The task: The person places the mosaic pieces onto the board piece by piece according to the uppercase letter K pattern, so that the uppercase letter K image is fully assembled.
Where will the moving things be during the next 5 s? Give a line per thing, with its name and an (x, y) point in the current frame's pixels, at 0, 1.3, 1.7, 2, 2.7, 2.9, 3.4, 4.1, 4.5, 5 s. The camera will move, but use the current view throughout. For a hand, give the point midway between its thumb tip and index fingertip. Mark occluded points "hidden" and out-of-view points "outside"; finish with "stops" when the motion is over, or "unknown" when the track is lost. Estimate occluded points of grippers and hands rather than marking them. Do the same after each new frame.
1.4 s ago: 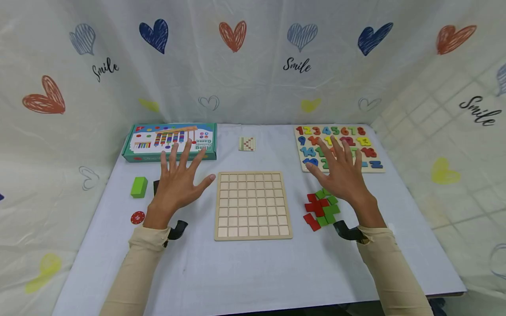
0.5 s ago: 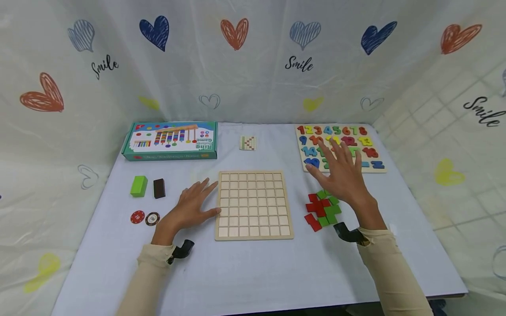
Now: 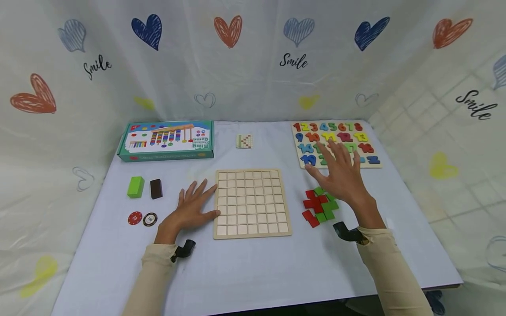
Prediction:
green square mosaic tile: hidden (325, 187) (324, 187) (323, 185) (302, 174) (288, 169) (249, 169) (231, 177) stops

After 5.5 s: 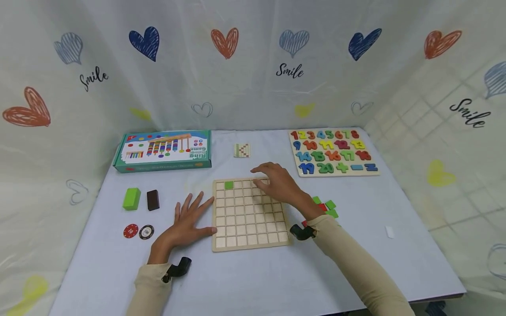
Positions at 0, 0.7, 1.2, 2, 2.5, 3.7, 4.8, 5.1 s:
green square mosaic tile: (316, 199) (316, 199) (316, 201) (314, 197) (264, 190) (229, 193) stops
right hand: (259, 179) (320, 200) (321, 203) (319, 199) (270, 191) (235, 191) (275, 183) (313, 191)

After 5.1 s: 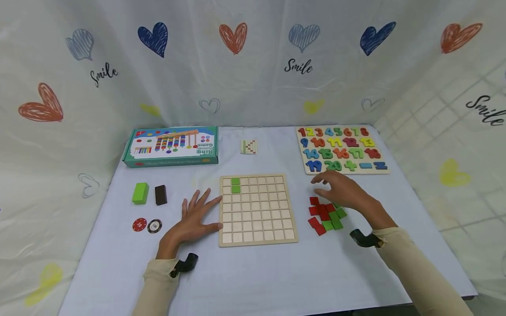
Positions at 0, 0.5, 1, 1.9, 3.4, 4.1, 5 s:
green square mosaic tile: hidden (338, 203) (337, 206) (337, 207) (236, 199) stops
right hand: (320, 189) (344, 206) (342, 207) (345, 210) (242, 198) (242, 197) (308, 197)

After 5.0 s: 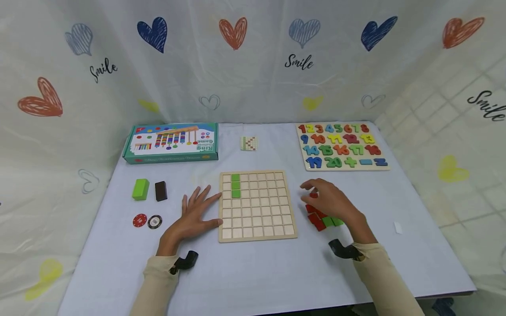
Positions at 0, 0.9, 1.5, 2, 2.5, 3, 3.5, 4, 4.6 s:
green square mosaic tile: hidden (343, 218) (340, 213) (290, 194) (245, 202) (235, 203) stops
right hand: (308, 193) (354, 217) (348, 214) (297, 196) (252, 202) (241, 203) (242, 205) (262, 199) (339, 214)

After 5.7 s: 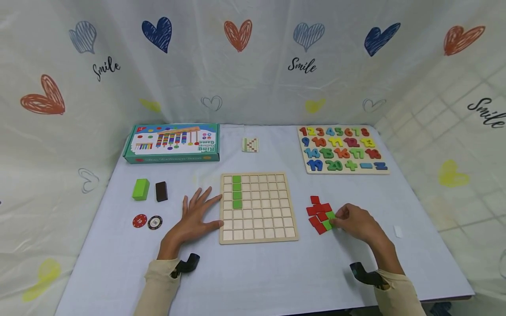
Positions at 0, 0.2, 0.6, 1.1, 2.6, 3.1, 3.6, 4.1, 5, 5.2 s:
green square mosaic tile: (334, 221) (336, 219) (307, 201) (237, 211) stops
green square mosaic tile: (330, 214) (330, 214) (330, 214) (330, 214) (330, 214) (330, 214) (331, 215) (333, 215) (299, 206) (271, 211)
right hand: (343, 222) (345, 218) (312, 203) (245, 210) (304, 199) (339, 211) (339, 217) (337, 219) (305, 208) (277, 214)

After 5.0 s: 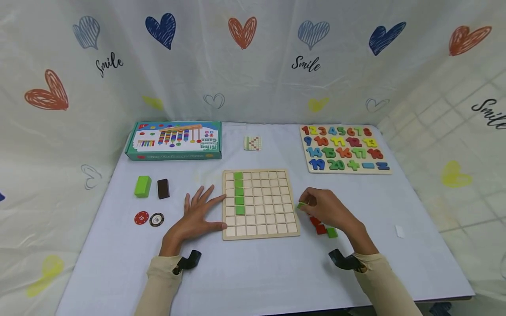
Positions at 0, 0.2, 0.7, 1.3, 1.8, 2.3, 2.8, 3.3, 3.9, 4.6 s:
green square mosaic tile: (301, 205) (273, 210) (240, 219) stops
green square mosaic tile: (332, 233) (332, 233) (332, 233) (332, 233) (332, 233) (333, 232) (333, 232) (333, 230) (332, 231) (250, 220)
right hand: (307, 208) (279, 213) (246, 219) (247, 223) (252, 218) (303, 212) (339, 231) (338, 233) (339, 230) (259, 221)

